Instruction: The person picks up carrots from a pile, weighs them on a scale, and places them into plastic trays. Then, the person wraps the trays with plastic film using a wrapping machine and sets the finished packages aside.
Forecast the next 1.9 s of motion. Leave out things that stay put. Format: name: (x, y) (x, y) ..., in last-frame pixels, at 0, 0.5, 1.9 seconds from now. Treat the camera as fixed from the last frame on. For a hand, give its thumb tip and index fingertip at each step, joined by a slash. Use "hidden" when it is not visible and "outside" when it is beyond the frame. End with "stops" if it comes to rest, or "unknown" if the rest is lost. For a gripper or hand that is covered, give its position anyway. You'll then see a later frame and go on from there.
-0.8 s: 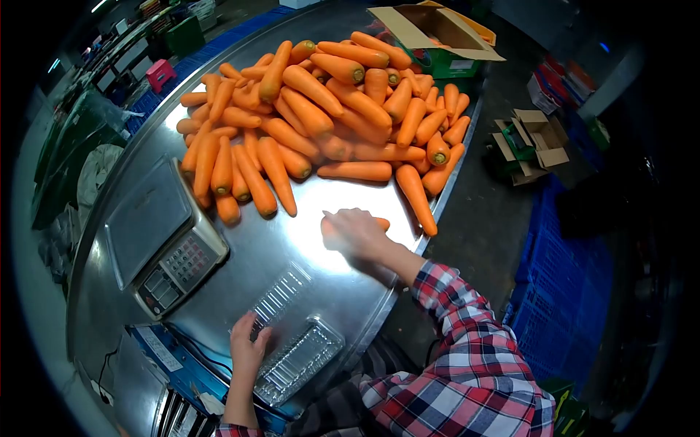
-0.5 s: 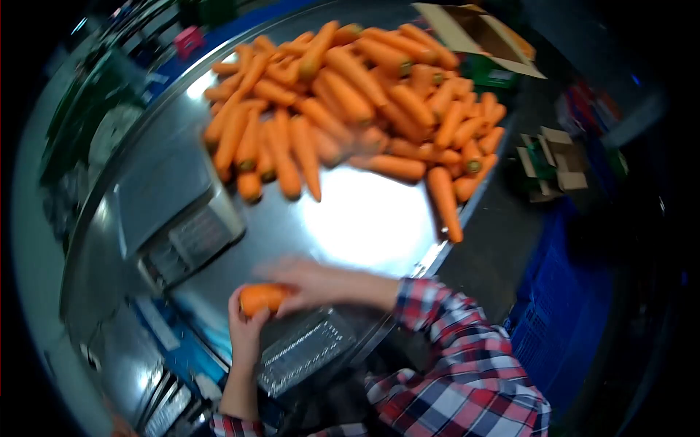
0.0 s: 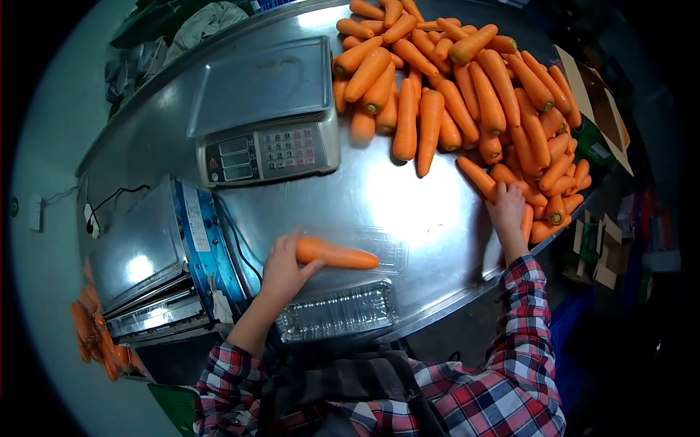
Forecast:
orange carrot: (335, 255) (332, 260) (115, 290)
orange carrot: (480, 179) (346, 242) (112, 274)
clear plastic tray: (352, 251) (339, 253) (117, 282)
left hand: (319, 259)/(299, 231) (307, 270)/(305, 241) (105, 312)/(99, 305)
right hand: (490, 201)/(500, 184) (372, 258)/(373, 234) (147, 293)/(151, 292)

